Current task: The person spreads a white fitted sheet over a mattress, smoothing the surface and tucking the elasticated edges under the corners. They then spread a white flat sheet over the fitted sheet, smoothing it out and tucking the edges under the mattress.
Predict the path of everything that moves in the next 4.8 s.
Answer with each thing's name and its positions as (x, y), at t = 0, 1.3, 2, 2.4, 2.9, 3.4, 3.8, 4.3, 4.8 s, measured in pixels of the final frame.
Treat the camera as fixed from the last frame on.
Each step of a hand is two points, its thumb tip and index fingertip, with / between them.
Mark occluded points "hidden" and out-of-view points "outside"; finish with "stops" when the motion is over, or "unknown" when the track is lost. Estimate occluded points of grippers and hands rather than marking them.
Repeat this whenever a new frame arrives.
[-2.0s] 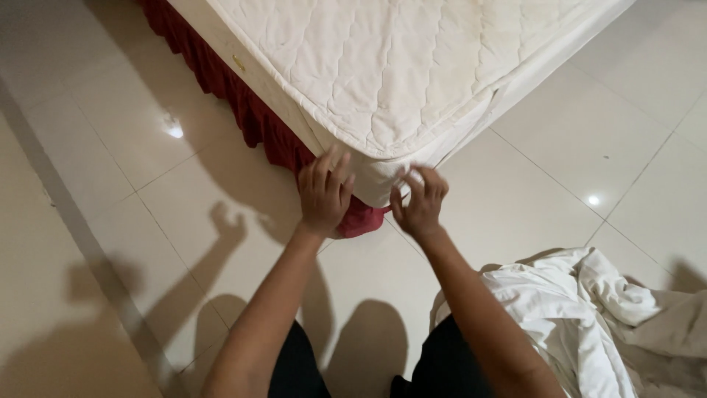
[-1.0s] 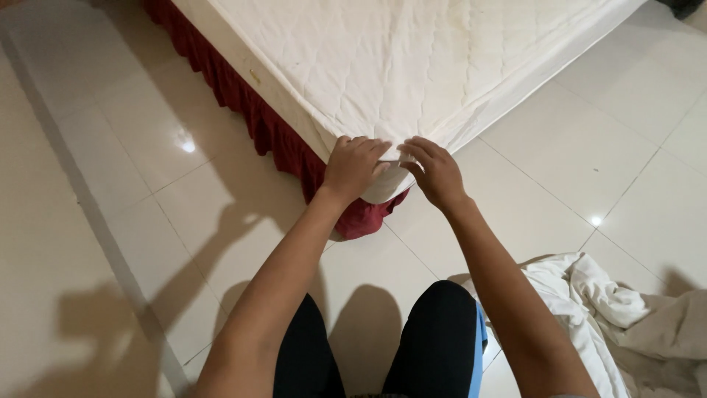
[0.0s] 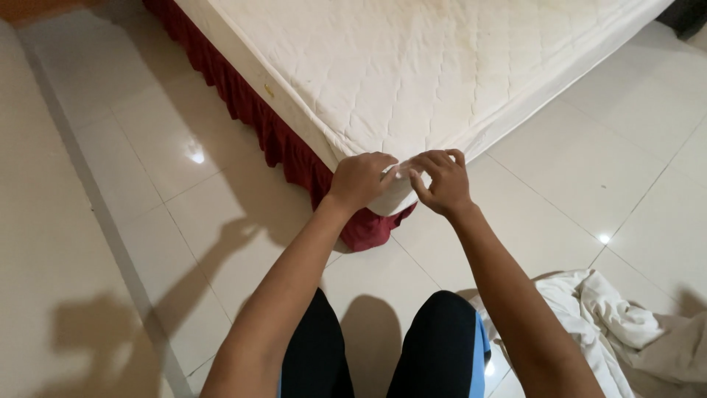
white quilted mattress cover: (414, 66) (397, 60) (401, 54) (406, 40) (423, 50) (419, 58) (408, 65) (408, 65) (389, 56)
left hand: (398, 170)/(393, 163) (388, 147)/(388, 121) (345, 128)/(347, 124) (382, 176)/(386, 147) (373, 159)/(380, 148) (383, 181)/(384, 152) (380, 134)/(377, 121) (369, 88)/(354, 62) (367, 87)/(356, 67)
right hand: (410, 170)/(410, 165) (408, 139)/(401, 122) (410, 139)/(403, 119) (411, 175)/(407, 138) (427, 155)/(412, 147) (405, 178)/(408, 148) (405, 144)/(408, 122) (396, 97)/(411, 74) (405, 104)/(415, 87)

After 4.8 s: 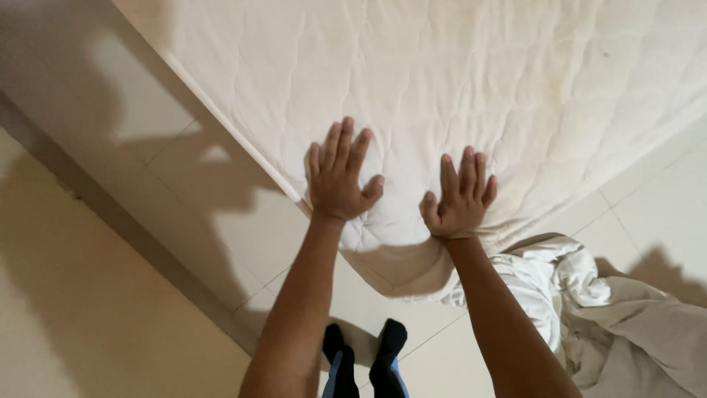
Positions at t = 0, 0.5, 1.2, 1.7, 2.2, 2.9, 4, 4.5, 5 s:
white quilted mattress cover: (420, 99) (411, 105) (421, 111) (390, 103) (392, 95) (411, 83) (430, 19) (417, 28) (415, 33)
left hand: (382, 173)/(367, 131) (381, 171)/(367, 130) (375, 177)/(363, 139) (297, 207)/(312, 190) (303, 208)/(309, 203) (367, 136)/(363, 93) (376, 117)/(368, 80) stops
right hand: (431, 189)/(449, 154) (431, 187)/(449, 153) (437, 194)/(456, 161) (311, 237)/(321, 200) (329, 226)/(324, 225) (434, 178)/(452, 147) (458, 148)/(481, 115) stops

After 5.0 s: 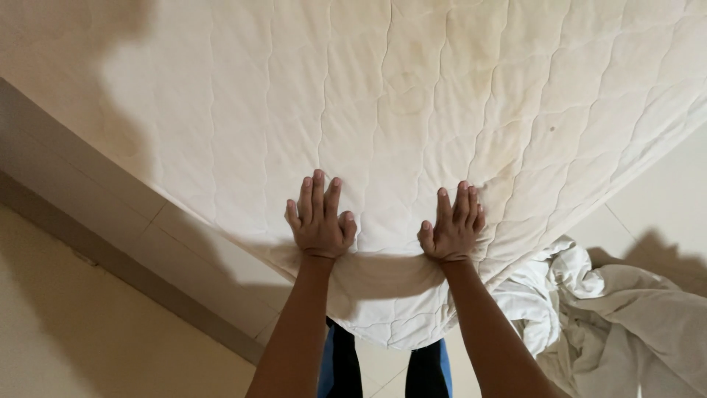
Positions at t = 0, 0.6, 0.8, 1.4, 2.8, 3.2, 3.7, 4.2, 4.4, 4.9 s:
white quilted mattress cover: (370, 127) (386, 128) (386, 132) (395, 186) (444, 238) (429, 252) (427, 248) (407, 209) (379, 180) (358, 135)
left hand: (347, 209)/(334, 177) (348, 209)/(337, 176) (347, 209)/(337, 177) (347, 209)/(336, 179) (423, 336)/(431, 322) (396, 354)/(404, 344) (383, 325)/(376, 307) (323, 232)/(299, 208) (311, 223)/(289, 194) (310, 222)/(291, 191)
right hand: (428, 219)/(445, 187) (430, 219)/(448, 186) (430, 216)/(448, 185) (428, 221)/(448, 188) (484, 301)/(473, 291) (450, 322)/(424, 320) (414, 316)/(406, 286) (369, 215)/(378, 174) (371, 207)/(379, 169) (374, 204)/(382, 167)

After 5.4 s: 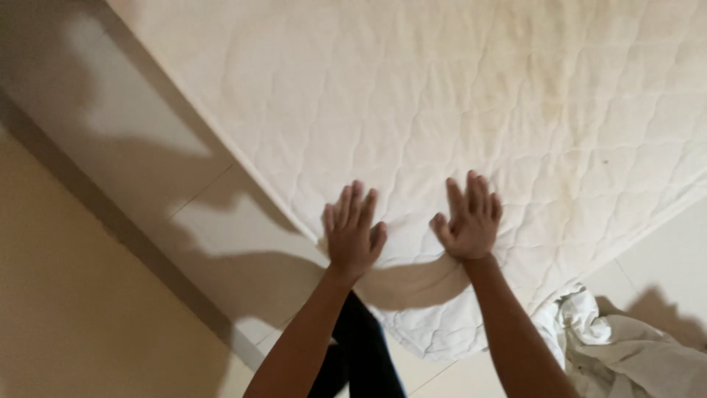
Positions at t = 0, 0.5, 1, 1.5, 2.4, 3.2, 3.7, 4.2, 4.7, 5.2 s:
white quilted mattress cover: (436, 133) (407, 144) (371, 143) (378, 144) (427, 177) (433, 209) (426, 231) (434, 259) outside outside
left hand: (382, 222)/(372, 189) (276, 193)/(289, 171) (248, 151)/(261, 138) (277, 193)/(293, 179) (312, 241)/(330, 230) (369, 306)/(381, 287) (390, 320)/(405, 313) (421, 352)/(433, 341) outside/(433, 376) outside
right hand: (436, 214)/(450, 180) (313, 218)/(339, 177) (291, 196)/(284, 166) (294, 223)/(293, 181) (342, 268)/(337, 236) (396, 322)/(395, 292) (416, 336)/(415, 320) (459, 348)/(459, 333) outside/(450, 373) outside

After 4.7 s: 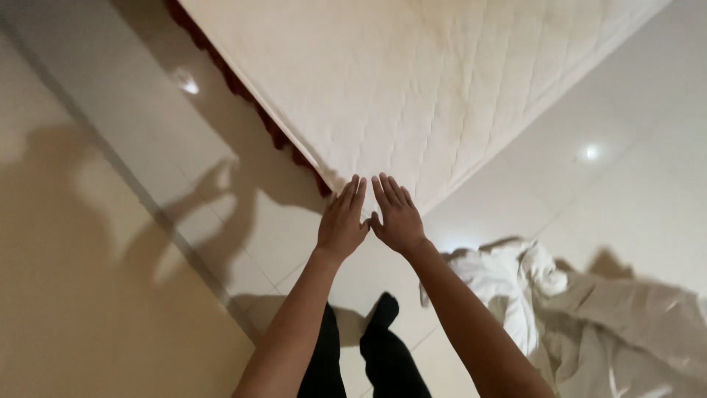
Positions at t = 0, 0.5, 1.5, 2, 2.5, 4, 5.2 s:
left hand: (368, 221)/(363, 179) (262, 127)/(213, 41) outside outside outside outside outside
right hand: (374, 216)/(375, 180) (277, 128)/(243, 67) outside outside outside outside outside

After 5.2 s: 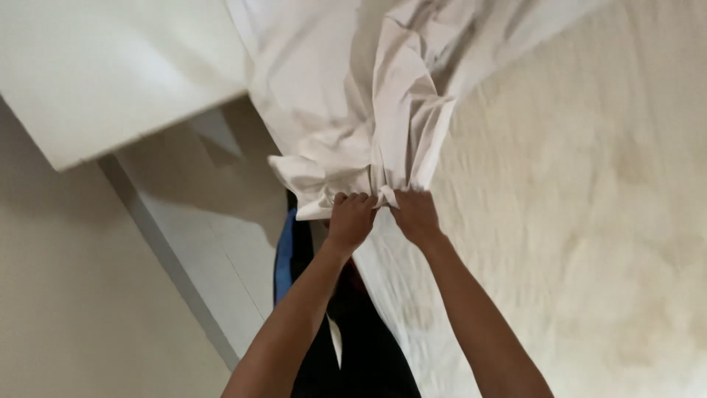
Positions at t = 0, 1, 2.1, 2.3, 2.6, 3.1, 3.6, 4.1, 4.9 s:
white flat sheet: (381, 94) (393, 185) (400, 174) (412, 188) (416, 235) (430, 271) (466, 280) (466, 280) (438, 217)
left hand: (377, 208)/(374, 205) (377, 280)/(372, 253) (387, 328)/(391, 324) (394, 364)/(394, 361) (367, 392)/(370, 389) outside/(406, 397) outside (443, 363)/(448, 337) (421, 286)/(420, 260)
right hand: (388, 211)/(395, 201) (392, 278)/(396, 251) (428, 289)/(417, 278) (435, 327)/(426, 318) (421, 380)/(412, 370) outside outside (470, 350)/(471, 326) (437, 273)/(437, 251)

